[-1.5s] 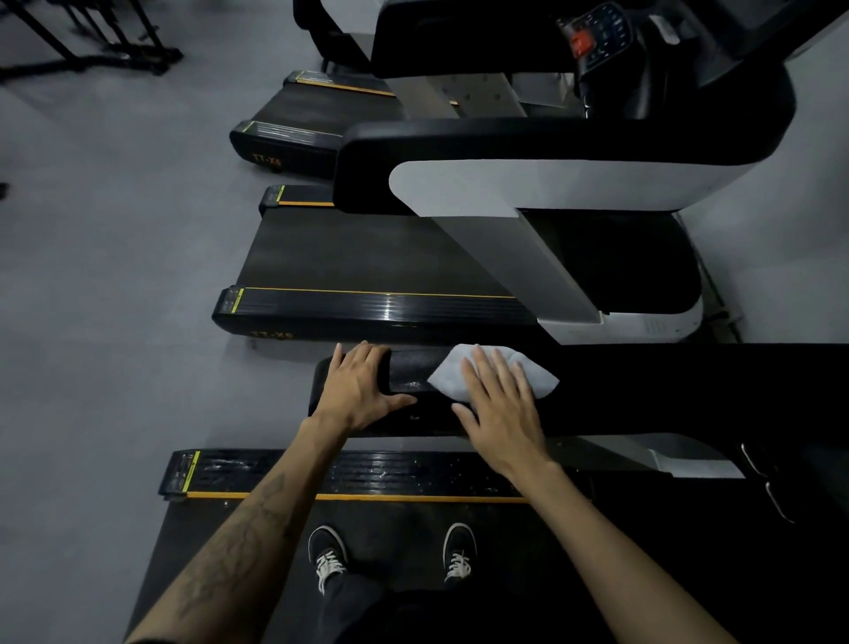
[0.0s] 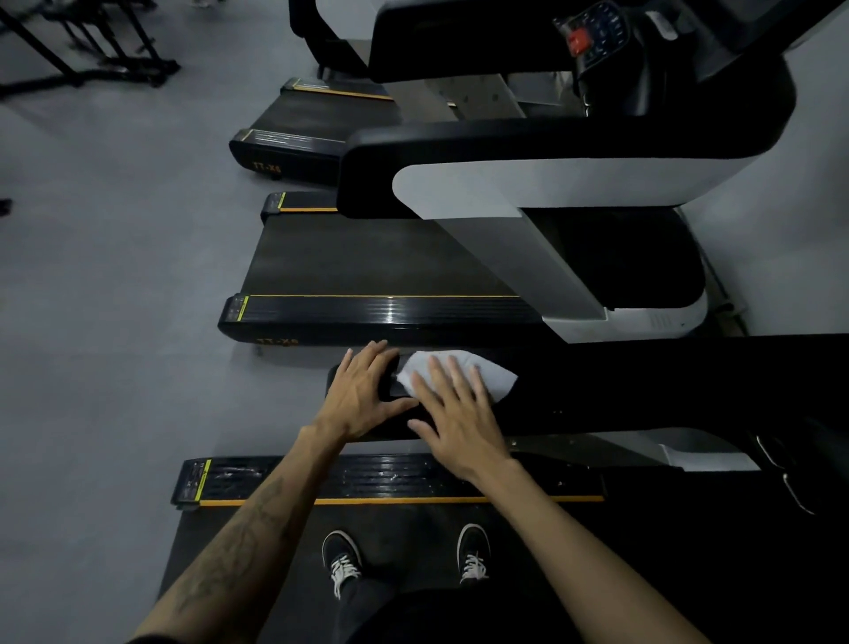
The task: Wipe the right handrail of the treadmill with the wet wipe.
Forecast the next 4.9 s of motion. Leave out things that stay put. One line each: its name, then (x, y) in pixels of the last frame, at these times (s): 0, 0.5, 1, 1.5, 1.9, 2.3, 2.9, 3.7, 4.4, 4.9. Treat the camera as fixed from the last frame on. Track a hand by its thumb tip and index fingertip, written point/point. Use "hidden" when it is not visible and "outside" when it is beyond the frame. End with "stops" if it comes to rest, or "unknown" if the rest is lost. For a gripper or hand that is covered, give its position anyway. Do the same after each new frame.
white wet wipe: (456, 373) (442, 374) (438, 375) (441, 373) (427, 370) (417, 368) (411, 361) (389, 368) (403, 375) (399, 376)
left hand: (414, 397)/(395, 345) (374, 410)/(344, 357) (370, 401)/(343, 356) (371, 401)/(345, 360) (371, 400)/(346, 362) (372, 399)/(345, 362) (371, 400)/(345, 360) (354, 411)/(329, 363) (344, 415)/(322, 373) (331, 417)/(310, 380)
right hand: (416, 419)/(422, 370) (404, 423)/(408, 374) (409, 421)/(408, 377) (409, 417)/(410, 372) (387, 400)/(394, 357) (370, 391)/(386, 348) (375, 372)/(387, 352) (341, 381)/(360, 348) (384, 420)/(378, 380) (374, 412)/(376, 370)

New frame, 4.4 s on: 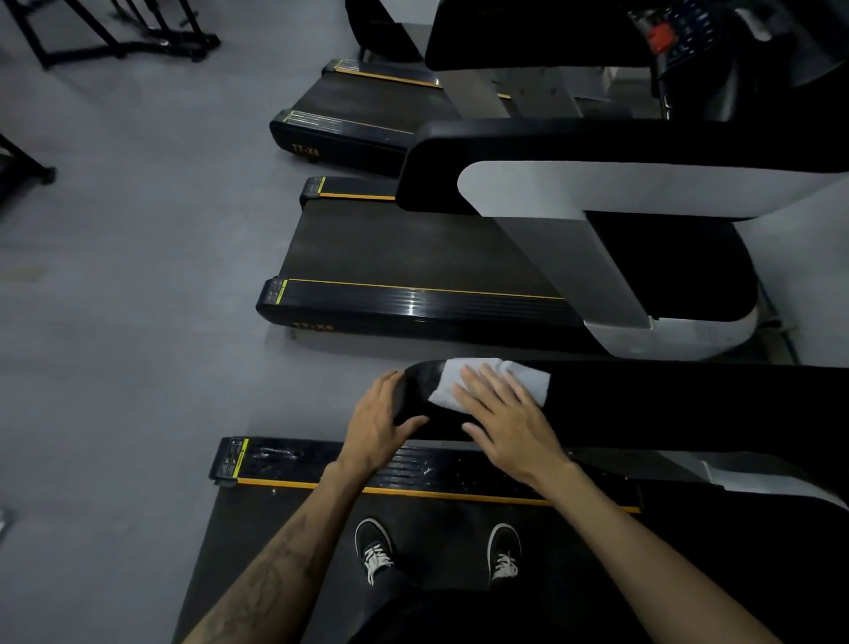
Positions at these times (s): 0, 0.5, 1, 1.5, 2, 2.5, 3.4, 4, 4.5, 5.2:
white wet wipe: (488, 381) (483, 381) (490, 376) (480, 372) (466, 368) (452, 367) (425, 381) (404, 395) (389, 401) (389, 398)
left hand: (426, 417)/(402, 372) (412, 418)/(389, 378) (409, 408)/(392, 375) (403, 398)/(392, 373) (397, 403)/(387, 381) (379, 406)/(371, 385) (363, 405)/(364, 389) (397, 397)/(391, 379) (391, 404)/(389, 389) (390, 402)/(388, 384)
right hand: (468, 426)/(461, 384) (457, 416)/(459, 373) (451, 393)/(467, 355) (436, 378)/(456, 347) (418, 365)/(437, 360) (401, 366)/(420, 371) (391, 428)/(385, 396) (427, 412)/(414, 381) (409, 411)/(406, 382) (414, 423)/(406, 384)

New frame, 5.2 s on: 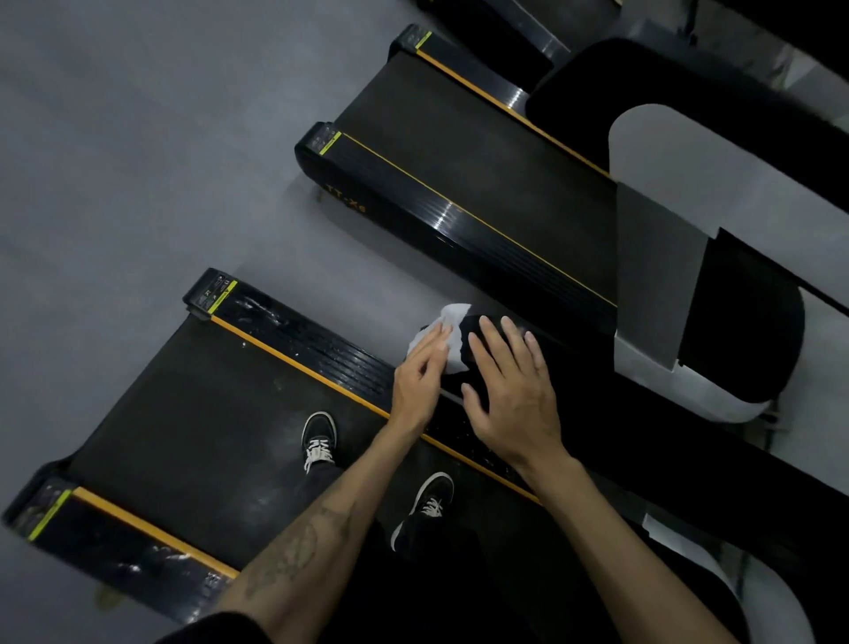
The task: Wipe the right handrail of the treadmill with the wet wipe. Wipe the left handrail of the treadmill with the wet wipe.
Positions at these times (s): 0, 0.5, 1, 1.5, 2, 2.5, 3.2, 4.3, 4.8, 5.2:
white wet wipe: (443, 336) (435, 330) (427, 321) (437, 348) (456, 357) (449, 365) (444, 435) stops
left hand: (445, 343)/(451, 321) (432, 342)/(434, 331) (439, 330)/(441, 320) (440, 359)/(446, 371) (480, 373)/(489, 314) (506, 375)/(493, 365) (442, 361)/(444, 361) (434, 468)/(473, 439) (428, 458)/(459, 443) (425, 447)/(445, 434)
right hand: (469, 383)/(478, 335) (469, 388)/(480, 334) (475, 392)/(481, 334) (479, 385)/(480, 334) (488, 399)/(504, 358) (499, 435)/(523, 406) (444, 443)/(462, 432) (437, 507)/(486, 503) (429, 474)/(466, 471) (423, 456)/(449, 455)

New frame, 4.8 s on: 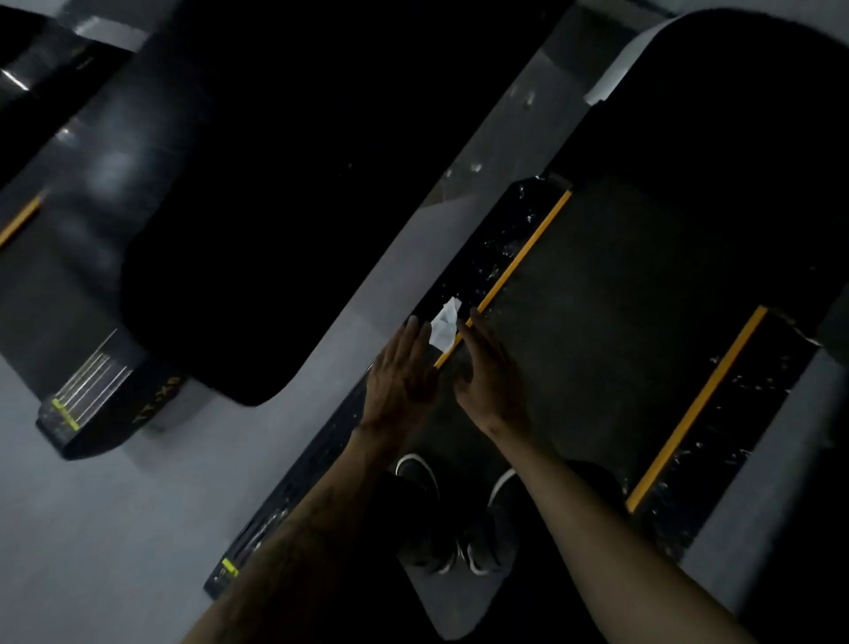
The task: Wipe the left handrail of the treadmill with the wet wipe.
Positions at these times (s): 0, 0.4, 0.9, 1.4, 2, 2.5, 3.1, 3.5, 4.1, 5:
white wet wipe: (444, 324) (444, 324) (443, 321) (455, 335) (466, 375) (400, 427) (231, 266) (195, 316) (206, 250) (236, 272)
left hand: (435, 369)/(421, 320) (451, 353)/(439, 325) (455, 340)/(445, 340) (445, 340)/(442, 337) (448, 392)/(452, 365) (354, 431)/(372, 416) outside/(2, 306) (9, 300)/(73, 221) (50, 177)/(135, 133) (148, 122)/(231, 70)
right hand: (457, 370)/(460, 317) (461, 357)/(464, 324) (464, 356)/(462, 326) (465, 353)/(470, 320) (473, 389)/(469, 324) (422, 441)/(430, 416) (241, 328)/(267, 372) (100, 382)/(119, 336) (41, 333)/(143, 236) (68, 325)/(192, 263)

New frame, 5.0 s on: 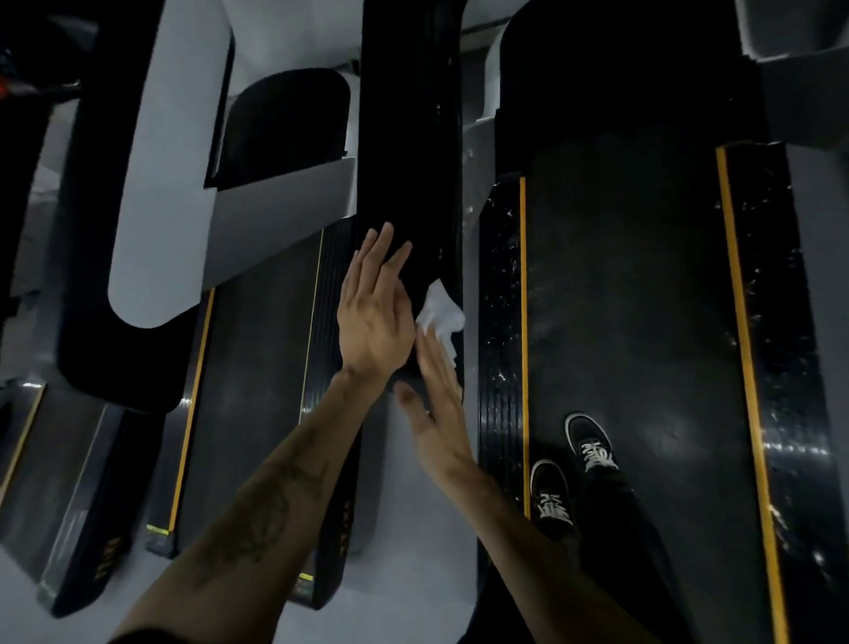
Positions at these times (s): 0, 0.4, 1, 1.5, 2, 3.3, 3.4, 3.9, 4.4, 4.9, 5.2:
white wet wipe: (440, 319) (445, 328) (453, 344) (451, 361) (457, 355) (465, 340) (465, 362) (464, 359) (464, 352) (460, 338) (462, 301)
right hand: (400, 378)/(422, 327) (400, 392)/(428, 339) (420, 382)/(438, 340) (407, 383)/(433, 341) (421, 374)/(447, 342) (442, 350)/(455, 329) (440, 382)/(452, 353) (442, 377)/(453, 349) (442, 370)/(451, 346) (441, 355)/(447, 329) (435, 304)/(448, 281)

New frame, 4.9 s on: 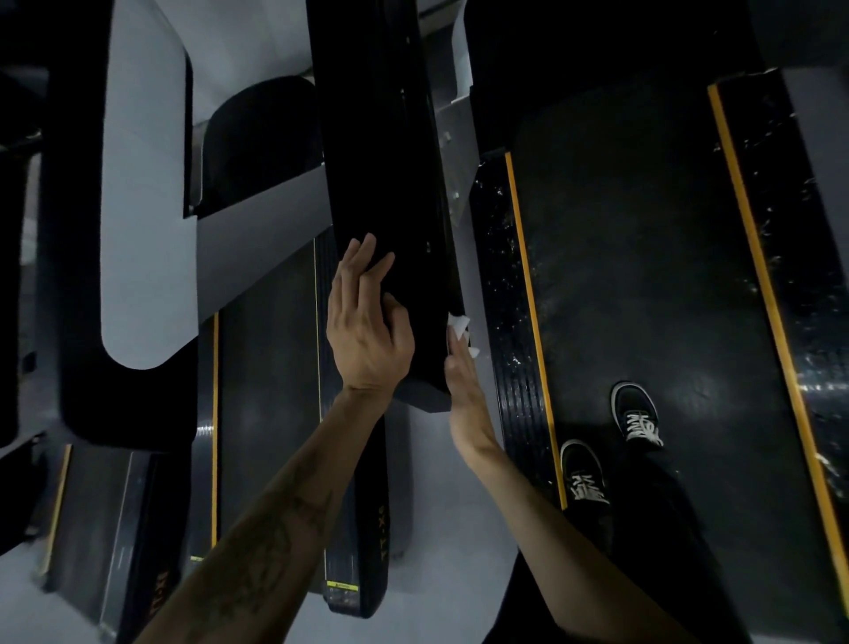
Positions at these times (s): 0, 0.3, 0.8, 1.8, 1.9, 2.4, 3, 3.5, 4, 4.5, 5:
white wet wipe: (462, 333) (457, 295) (447, 292) (433, 275) (432, 300) (428, 306) (440, 276) (433, 259) (435, 254) (431, 241) (443, 246)
left hand: (386, 300)/(387, 259) (385, 298)/(387, 258) (382, 296)/(386, 259) (378, 289)/(370, 246) (377, 287)/(372, 245) (377, 283)/(373, 245) (369, 213)/(366, 185) (370, 182)/(373, 152) (377, 186)/(382, 160) (371, 184)/(375, 155) (380, 189)/(383, 167)
right hand: (443, 355)/(446, 325) (428, 302)/(440, 275) (417, 311)/(433, 276) (407, 301)/(412, 266) (415, 345)/(414, 304) (407, 355)/(410, 309) (421, 309)/(420, 272) (411, 297)/(412, 260) (409, 293)/(411, 253) (411, 278)/(411, 240) (420, 272)/(423, 239)

